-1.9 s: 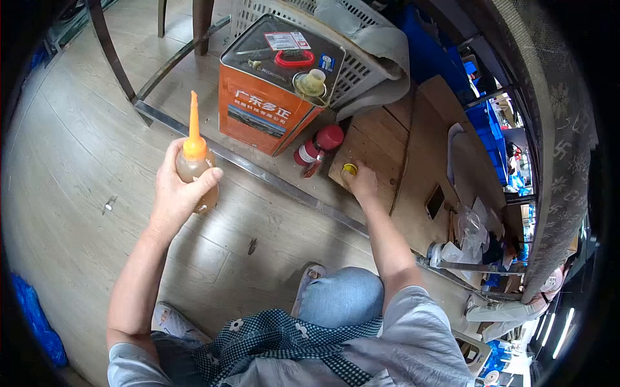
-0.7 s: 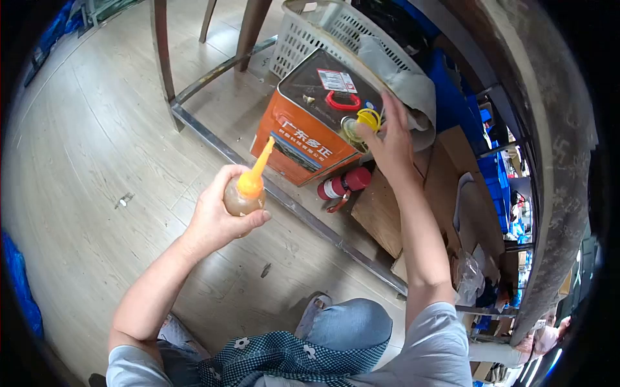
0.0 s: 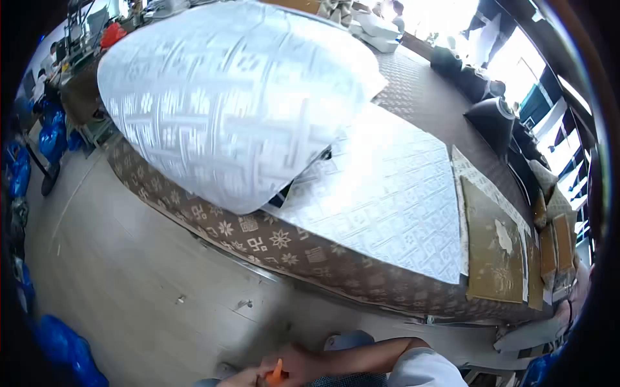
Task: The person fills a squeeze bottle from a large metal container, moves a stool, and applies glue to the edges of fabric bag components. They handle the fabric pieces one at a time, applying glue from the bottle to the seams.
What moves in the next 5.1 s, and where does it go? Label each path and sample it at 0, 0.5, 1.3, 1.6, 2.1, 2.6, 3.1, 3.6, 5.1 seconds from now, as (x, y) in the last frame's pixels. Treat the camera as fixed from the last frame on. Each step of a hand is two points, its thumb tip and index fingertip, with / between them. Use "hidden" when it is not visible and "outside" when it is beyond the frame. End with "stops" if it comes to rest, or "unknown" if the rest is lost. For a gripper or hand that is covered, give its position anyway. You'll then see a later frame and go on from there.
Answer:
glue squeeze bottle with orange nozzle: (275, 377) outside hidden hidden (562, 257) (547, 266) (538, 253) stops
black bag shell with white trim: hidden (524, 175) (524, 175) (524, 175) (524, 175) (524, 175) (524, 175) (522, 179) (443, 148)

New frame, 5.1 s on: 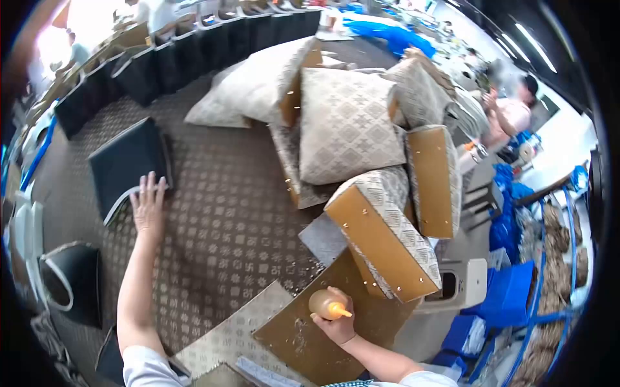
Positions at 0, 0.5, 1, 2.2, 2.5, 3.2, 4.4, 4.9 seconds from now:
glue squeeze bottle with orange nozzle: (327, 305) (330, 306) (330, 309) (324, 330) (310, 329) (320, 336) (307, 349) (307, 349)
black bag shell with white trim: (131, 166) (117, 217) (124, 312) stops
beige patterned bag shell: hidden hidden (442, 123) (442, 123) (442, 123) (442, 123) (456, 106) (470, 50)
beige patterned bag shell: (349, 124) (349, 124) (349, 124) (349, 124) (349, 124) (349, 124) (379, 94) (341, 98)
left hand: (157, 202)/(160, 177) (135, 254)/(133, 254) (141, 378)/(141, 366) (337, 325)/(313, 320) (322, 326)/(296, 322) (323, 347)/(294, 354) (397, 64)/(390, 62) (367, 90)/(350, 95)
right hand: (312, 315)/(333, 291) (314, 316)/(336, 291) (316, 322)/(334, 299) (420, 356)/(421, 344) (441, 322)/(438, 315) (466, 221)/(460, 222) (471, 118)/(469, 119) (485, 60)/(479, 66)

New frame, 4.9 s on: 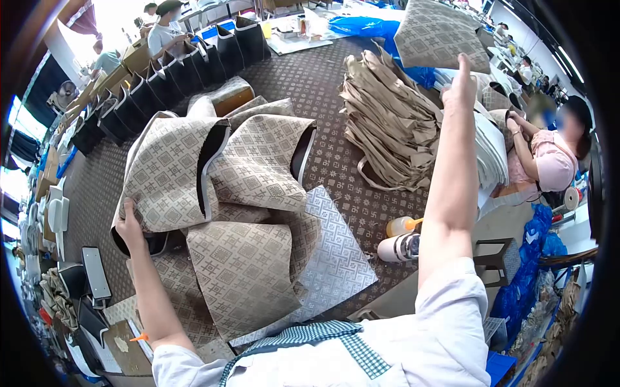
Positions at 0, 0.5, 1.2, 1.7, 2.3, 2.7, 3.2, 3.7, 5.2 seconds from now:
beige patterned bag shell: (438, 37) (415, 73) hidden hidden hidden hidden hidden hidden hidden
beige patterned bag shell: (172, 174) (157, 189) (165, 186) stops
beige plastic stool: (397, 344) (397, 344) (397, 344) (388, 355) (386, 358) (383, 362) (381, 357) stops
left hand: (127, 199)/(131, 198) (111, 224)/(117, 223) (246, 341)/(250, 338) (300, 337)/(308, 319) (303, 337)/(307, 322) (303, 336)/(310, 327) (309, 337)/(311, 318) (304, 333)/(309, 315) (305, 339)/(313, 324)
right hand: (459, 55)/(457, 68) (298, 191)/(301, 183) (348, 296)/(347, 297) (375, 352)/(387, 348) (382, 356)/(404, 355) (378, 359)/(398, 359) outside outside (322, 330)/(324, 330)

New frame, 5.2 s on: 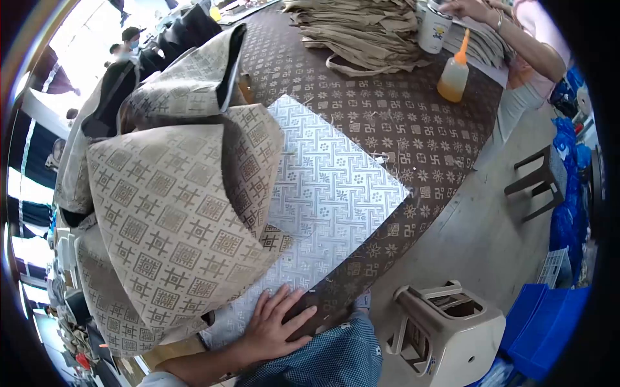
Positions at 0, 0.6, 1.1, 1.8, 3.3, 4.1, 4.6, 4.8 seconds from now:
glue squeeze bottle with orange nozzle: (134, 337) (134, 337) (134, 337) (318, 382) (345, 374) (375, 364) (379, 371) (387, 373)
beige patterned bag shell: (174, 223) (174, 223) (174, 223) (174, 223) (118, 254) (187, 371) (206, 343) (228, 344)
left hand: (310, 339)/(316, 310) outside (135, 343)/(118, 339) outside (141, 297)/(133, 283) (204, 384)/outside (159, 353)/(156, 342) (165, 345)/(166, 336)
right hand: (357, 318)/(360, 318) (379, 337)/(382, 335) (286, 382)/(286, 383) outside outside/(331, 381) outside/(385, 361) outside/(403, 363) outside/(408, 365)

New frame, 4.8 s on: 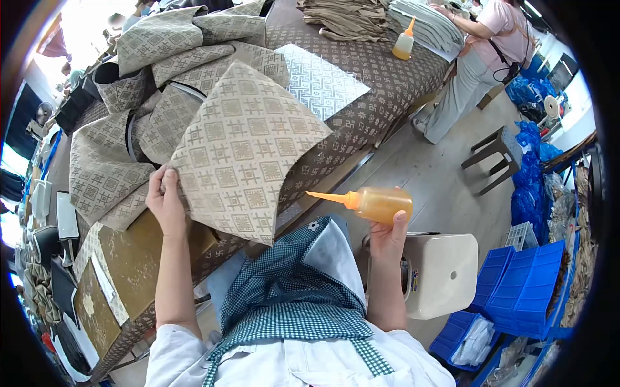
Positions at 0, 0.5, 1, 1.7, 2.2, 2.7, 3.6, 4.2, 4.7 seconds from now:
glue squeeze bottle with orange nozzle: (381, 205) (401, 196) (371, 192) (327, 146) (327, 143) (323, 147) (297, 168) (286, 187) (286, 217)
beige patterned bag shell: (242, 155) (262, 149) (185, 172) (195, 174) (194, 175) (194, 175) (195, 182) stops
left hand: (170, 172)/(173, 167) (185, 132)/(194, 136) (117, 197)/(124, 196) (124, 198)/(128, 193) (125, 194)/(129, 190) (123, 198)/(128, 192) (126, 209)/(129, 202) (128, 212)/(130, 204) (129, 213)/(131, 205)
right hand: (406, 213)/(397, 189) (418, 207)/(424, 186) (387, 201)/(397, 172) (330, 147)/(357, 125) (331, 140)/(351, 122) (331, 142)/(344, 130) (302, 161)/(314, 146) (291, 180)/(300, 161) (292, 209)/(295, 189)

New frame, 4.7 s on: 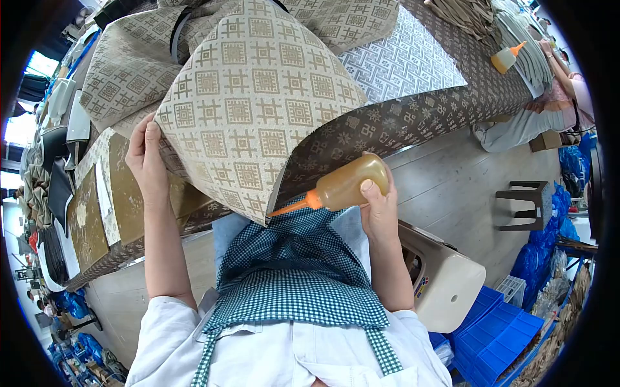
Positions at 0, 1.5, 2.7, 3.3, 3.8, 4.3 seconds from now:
glue squeeze bottle with orange nozzle: (350, 184) (415, 189) (427, 188) (447, 197) (460, 217) (439, 175)
beige patterned bag shell: (252, 108) (288, 95) (319, 78) (254, 135) outside (249, 102)
left hand: (151, 125)/(156, 114) (144, 13)/outside outside (101, 139)/(82, 108) unknown
right hand: (366, 181)/(367, 155) (427, 197)/(448, 167) (445, 196)/(449, 175) (470, 214)/(470, 183) (481, 238)/(480, 201) (456, 186)/(464, 167)

